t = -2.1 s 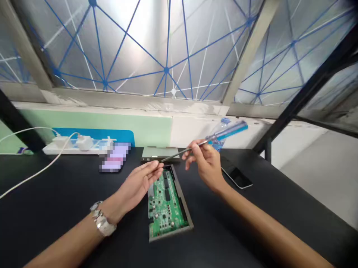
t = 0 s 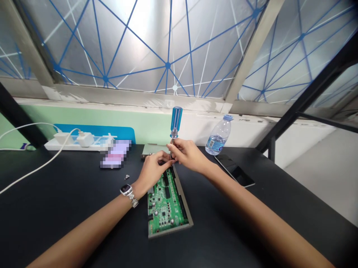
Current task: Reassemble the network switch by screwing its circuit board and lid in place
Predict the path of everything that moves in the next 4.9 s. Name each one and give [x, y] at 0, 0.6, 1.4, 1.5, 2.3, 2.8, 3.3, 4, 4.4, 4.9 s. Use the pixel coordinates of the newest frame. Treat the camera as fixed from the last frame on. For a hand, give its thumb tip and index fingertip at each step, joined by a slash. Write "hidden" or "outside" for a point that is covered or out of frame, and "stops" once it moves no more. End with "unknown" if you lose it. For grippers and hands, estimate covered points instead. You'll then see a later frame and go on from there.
left hand: [175, 161]/[172, 163] [174, 161]/[176, 162] [174, 159]/[172, 157] [174, 159]/[171, 159] [172, 159]/[178, 159] [174, 160]/[171, 161] [170, 160]/[175, 162] [174, 160]/[177, 161] [174, 158]/[179, 159] [173, 159]/[178, 159]
right hand: [168, 146]/[174, 154] [168, 149]/[170, 150] [170, 152]/[172, 154] [170, 151]/[172, 154] [172, 149]/[168, 151] [167, 148]/[175, 152] [171, 147]/[166, 147] [168, 147]/[170, 148] [168, 145]/[172, 153] [176, 139]/[171, 136]

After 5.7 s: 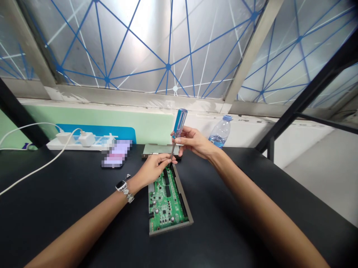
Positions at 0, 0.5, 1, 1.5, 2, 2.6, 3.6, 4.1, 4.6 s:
left hand: [173, 159]/[179, 162] [171, 159]/[176, 159] [173, 160]/[175, 160] [172, 159]/[176, 161] [172, 159]/[176, 161] [165, 162]/[168, 162] [153, 156]/[156, 158] [130, 174]/[129, 174] [135, 170]/[134, 172]
right hand: [176, 141]/[173, 135] [172, 139]/[177, 137] [172, 136]/[181, 138] [173, 138]/[175, 137] [171, 138]/[178, 137] [171, 139]/[179, 137] [174, 138]/[182, 138] [171, 141]/[173, 140] [172, 138]/[173, 150]

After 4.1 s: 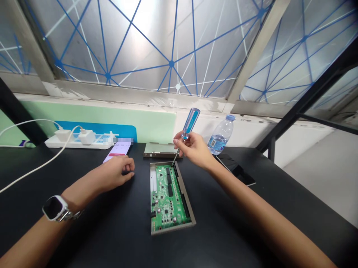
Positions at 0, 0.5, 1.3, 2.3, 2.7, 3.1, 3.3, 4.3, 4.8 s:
blue-handled screwdriver: [184, 137] [185, 137] [190, 137] [186, 135] [182, 129] [173, 122] [176, 123] [166, 134] [163, 134]
small metal screw: hidden hidden [156, 168] [154, 165] [152, 163] [151, 160] [151, 161] [158, 162] [158, 162]
left hand: [132, 174]/[131, 174] [137, 170]/[135, 172] [155, 167]/[153, 173] [154, 165]/[152, 171] [154, 163]/[150, 170] [153, 157]/[149, 164] [150, 156]/[151, 163] [157, 163]/[157, 165] [157, 163]/[157, 164]
right hand: [174, 141]/[176, 139] [176, 137]/[176, 150] [181, 133]/[181, 143] [178, 131]/[172, 145] [174, 127]/[168, 144] [164, 119]/[162, 137] [167, 119]/[164, 136] [157, 137]/[158, 154] [155, 136]/[157, 153]

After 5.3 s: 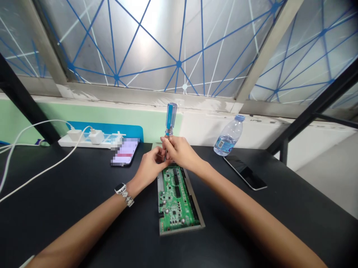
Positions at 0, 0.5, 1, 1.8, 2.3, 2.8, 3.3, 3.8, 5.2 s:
right hand: [161, 138]/[165, 152] [161, 142]/[161, 142] [163, 145]/[164, 147] [162, 140]/[161, 139] [164, 145]/[159, 143] [161, 143]/[169, 146] [162, 148]/[158, 142] [162, 145]/[165, 148] [163, 136]/[174, 136]

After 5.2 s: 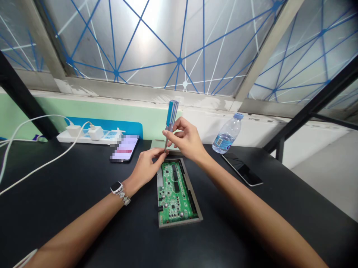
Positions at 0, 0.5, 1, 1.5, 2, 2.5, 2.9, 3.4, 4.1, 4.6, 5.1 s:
blue-handled screwdriver: [168, 131] [167, 131] [168, 132] [167, 131] [166, 132] [168, 133] [204, 131] [211, 158] [202, 165] [204, 163] [215, 159]
switch chassis with green circuit board: [177, 193] [177, 193] [177, 193] [177, 193] [177, 193] [177, 195] [181, 204] [182, 205] [163, 200] stops
small metal screw: hidden hidden hidden hidden hidden hidden hidden [140, 174] hidden hidden [172, 169]
left hand: [167, 154]/[170, 153] [165, 154]/[168, 158] [165, 154]/[169, 158] [164, 156]/[166, 157] [160, 159]/[162, 162] [159, 160]/[161, 163] [163, 161]/[154, 164] [179, 179]/[179, 178] [137, 172]/[137, 171] [145, 166]/[147, 166] [165, 171]/[170, 173]
right hand: [163, 132]/[175, 132] [169, 133]/[166, 131] [167, 134]/[173, 132] [162, 134]/[172, 134] [162, 134]/[171, 136] [164, 135]/[171, 136] [206, 124]/[210, 130] [216, 147]/[217, 150] [200, 161]/[205, 158] [199, 162]/[207, 158] [209, 157]/[218, 153]

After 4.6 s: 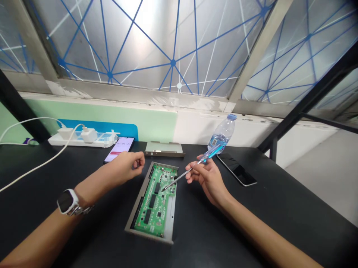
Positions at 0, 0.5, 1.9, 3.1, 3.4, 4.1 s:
blue-handled screwdriver: [197, 164] [208, 160] [210, 163] [212, 160] [210, 160] [173, 127]
left hand: [139, 168]/[141, 168] [159, 172]/[164, 175] [160, 173]/[159, 176] [162, 172]/[162, 175] [162, 173]/[162, 175] [162, 168]/[161, 170]
right hand: [192, 163]/[200, 159] [201, 158]/[210, 153] [202, 162]/[210, 156] [208, 157]/[212, 155] [207, 157]/[210, 155] [168, 130]/[173, 131]

